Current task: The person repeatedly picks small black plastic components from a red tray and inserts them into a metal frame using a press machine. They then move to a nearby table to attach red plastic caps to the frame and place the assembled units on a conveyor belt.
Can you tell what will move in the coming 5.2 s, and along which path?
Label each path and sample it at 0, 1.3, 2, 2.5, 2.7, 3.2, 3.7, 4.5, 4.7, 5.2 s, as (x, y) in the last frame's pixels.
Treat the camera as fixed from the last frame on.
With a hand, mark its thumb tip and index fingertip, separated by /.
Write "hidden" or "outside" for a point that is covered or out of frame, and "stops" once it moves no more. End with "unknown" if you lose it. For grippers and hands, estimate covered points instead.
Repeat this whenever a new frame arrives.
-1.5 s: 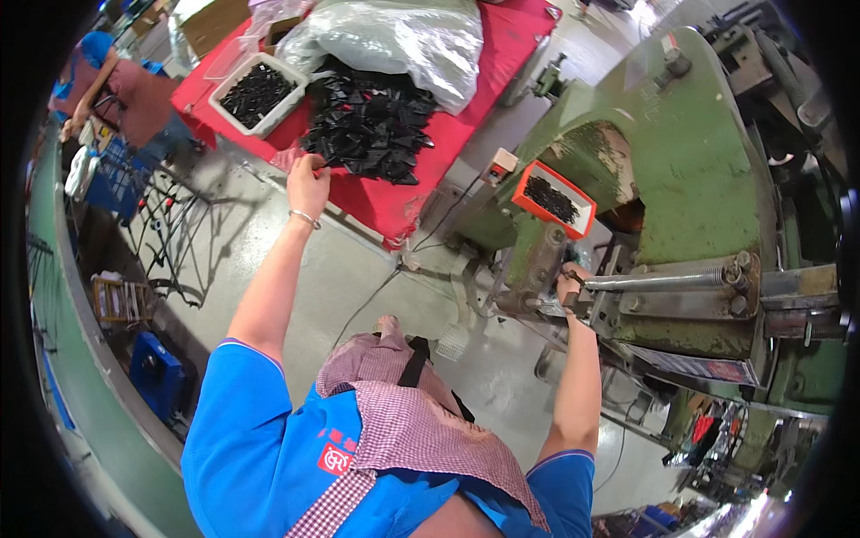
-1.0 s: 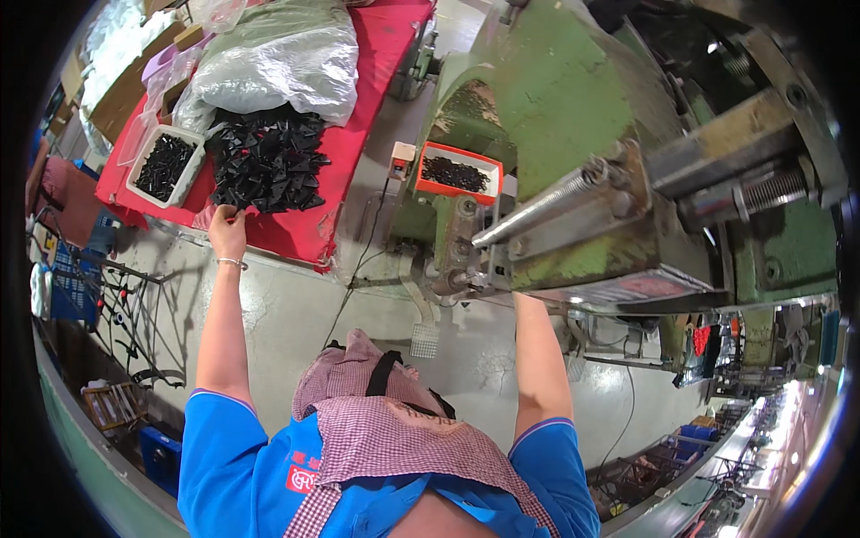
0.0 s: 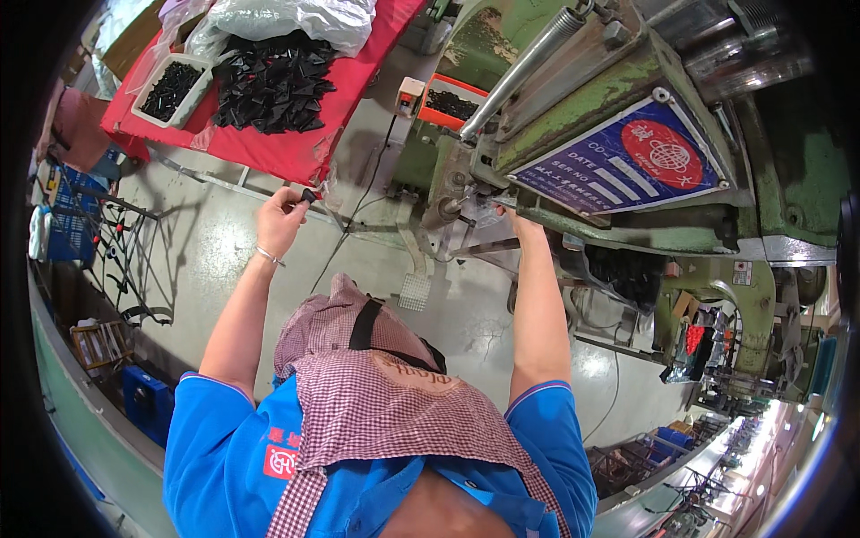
left hand: (305, 203)/(302, 203) (305, 232)/(305, 232) (335, 205)/(341, 203) (430, 199)/(436, 197) (460, 194)/(460, 196) (457, 205)/(454, 203) (435, 271)/(431, 274) (622, 284)/(626, 279) (617, 275)/(626, 270) (641, 280)/(645, 278)
right hand: (508, 186)/(512, 180) (498, 182)/(498, 191) (493, 178)/(498, 166) (486, 185)/(498, 166) (488, 186)/(498, 168) (499, 201)/(507, 187) (526, 284)/(529, 282) (570, 394)/(568, 394) (609, 398)/(607, 399) (687, 368)/(686, 368)

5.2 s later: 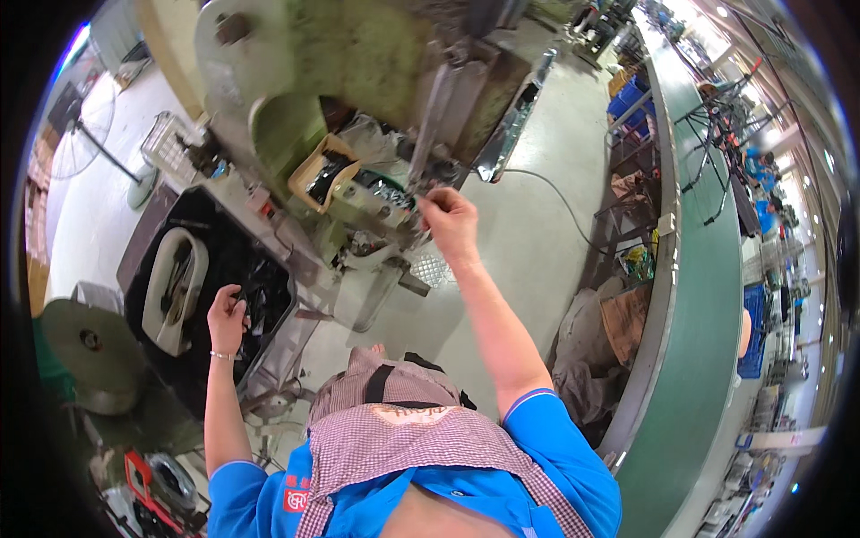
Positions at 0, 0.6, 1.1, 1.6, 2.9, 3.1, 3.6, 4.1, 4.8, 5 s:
left hand: (244, 303)/(243, 292) (426, 303)/(427, 293) (461, 175)/(458, 173) (473, 168)/(472, 163) (404, 203)/(403, 199) (399, 211)/(399, 206) (388, 228)/(385, 226) (389, 237)/(379, 233) (369, 285)/(369, 289) (427, 305)/(425, 306)
right hand: (423, 201)/(424, 203) (461, 175)/(461, 173) (485, 171)/(468, 162) (526, 146)/(531, 136) (452, 224)/(438, 211) (432, 210)/(423, 199) (432, 204)/(422, 195) (455, 121)/(458, 118) (522, 176)/(522, 174) (554, 232)/(553, 229)

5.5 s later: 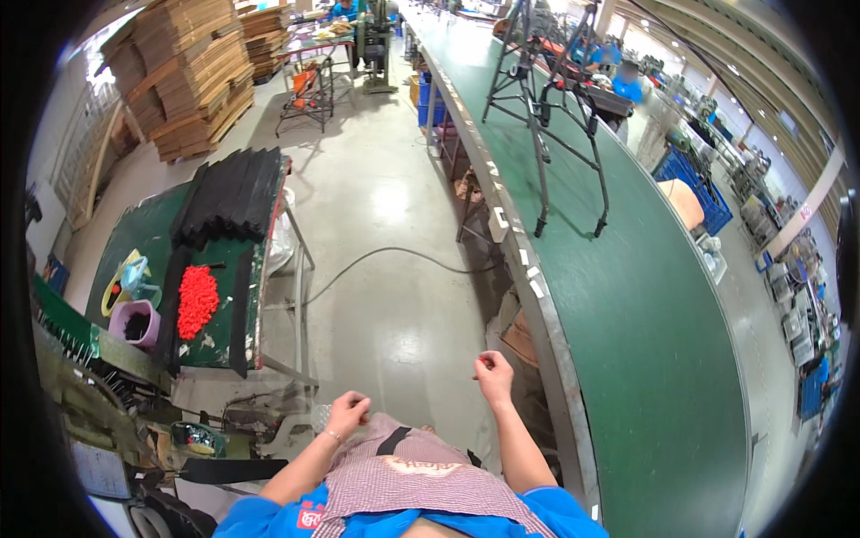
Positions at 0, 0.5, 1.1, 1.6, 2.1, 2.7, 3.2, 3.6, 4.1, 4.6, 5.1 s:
left hand: (368, 401)/(368, 404) (465, 361)/(460, 364) (464, 280)/(461, 282) (508, 130)/(502, 126) (642, 152)/(637, 152) (742, 274)/(733, 279) (787, 451)/(787, 465) unknown
right hand: (479, 361)/(481, 357) (581, 328)/(575, 331) (557, 239)/(552, 244) (651, 310)/(642, 314) outside outside (299, 534)/(301, 531) (263, 457)/(270, 452) (198, 449)/(206, 445) (175, 428)/(181, 426) (192, 449)/(184, 440)

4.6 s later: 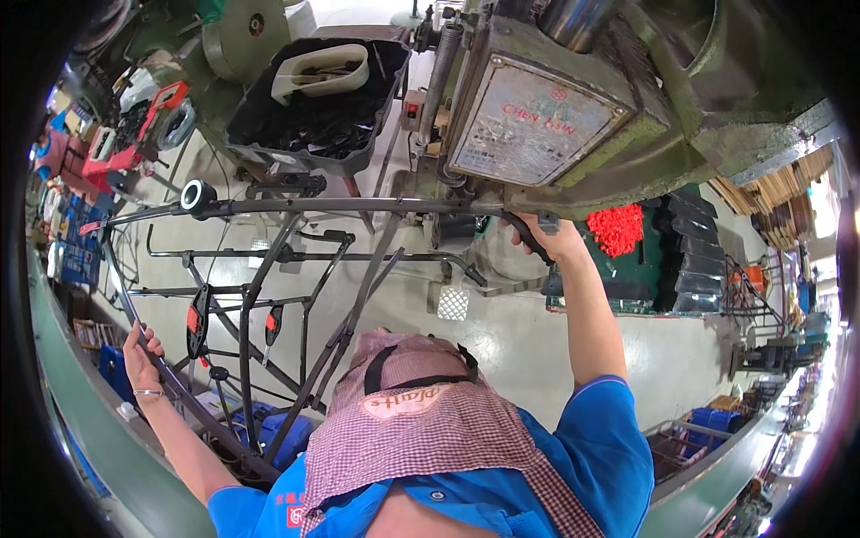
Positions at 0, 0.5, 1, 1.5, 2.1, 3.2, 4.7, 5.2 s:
left hand: (134, 321)/(141, 327) (143, 288)/(150, 294) (142, 305)/(150, 312) (142, 301)/(149, 310) (146, 301)/(151, 311) (124, 354)/(126, 362) (113, 219)/(109, 215) (94, 186)/(95, 191)
right hand: (510, 207)/(509, 212) (477, 219)/(487, 205) (485, 229)/(506, 216) (500, 237)/(511, 228) (374, 278)/(371, 272) (297, 303)/(291, 299) (259, 213)/(266, 219) (261, 268)/(265, 282)

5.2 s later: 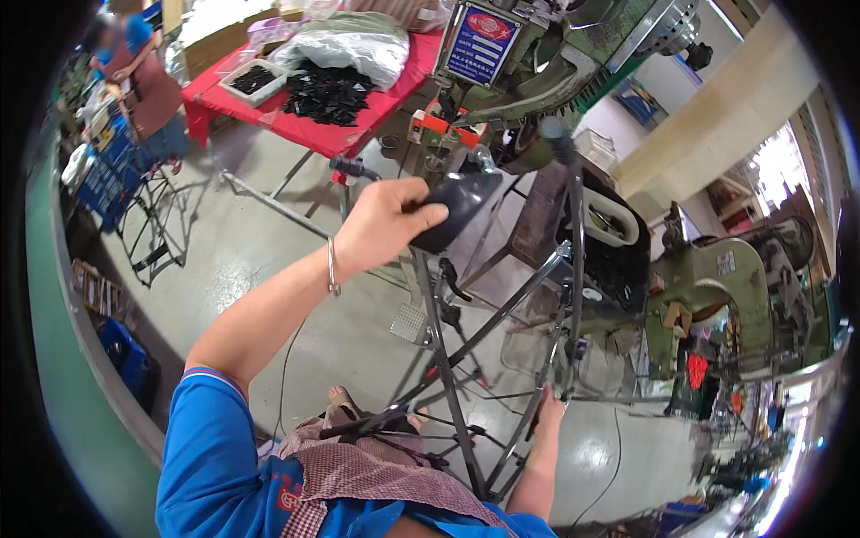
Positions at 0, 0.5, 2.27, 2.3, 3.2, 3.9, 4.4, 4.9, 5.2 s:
left hand: (441, 215)/(417, 218) (437, 163)/(435, 158) (394, 152)/(392, 139) (394, 152)/(391, 140) (393, 146)/(392, 131) (352, 247)/(364, 234) (712, 433)/(702, 419) (71, 314)/(111, 313) (78, 203)/(90, 222)
right hand: (549, 384)/(540, 394) (628, 430)/(619, 454) (567, 363)/(564, 384) (567, 363)/(565, 385) (565, 360)/(563, 383) (453, 398)/(456, 410) (364, 425)/(371, 434) (304, 419)/(308, 418) (253, 379)/(257, 372)

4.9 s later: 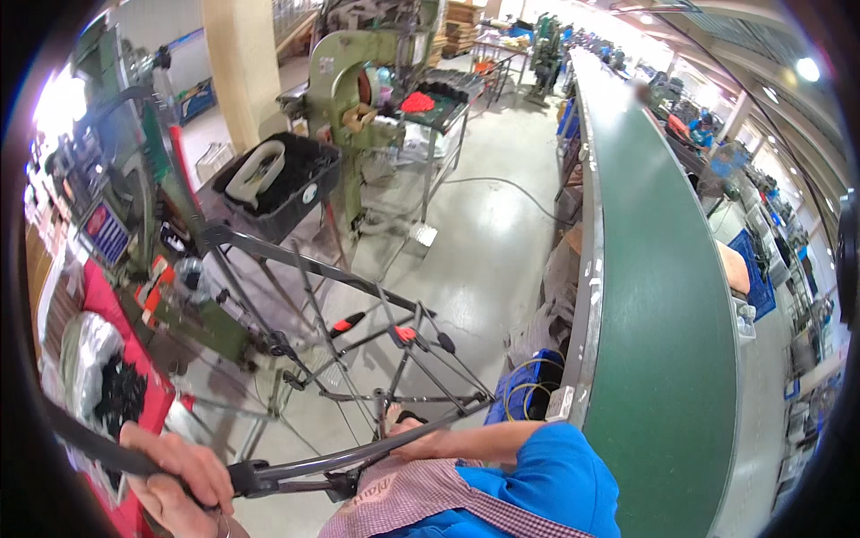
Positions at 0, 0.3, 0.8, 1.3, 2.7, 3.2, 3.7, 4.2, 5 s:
left hand: (152, 458)/(172, 453) outside outside outside (151, 373)/(144, 373) (138, 368)/(137, 365) (171, 388)/(167, 382) (189, 395)/(187, 389) (172, 323)/(173, 322)
right hand: (398, 450)/(398, 447) (363, 493)/(357, 489) (384, 457)/(382, 451) (306, 363)/(304, 357) (239, 270)/(240, 270) (235, 266)/(237, 265) (227, 260)/(228, 258) (215, 256)/(216, 255) (198, 275)/(198, 275)

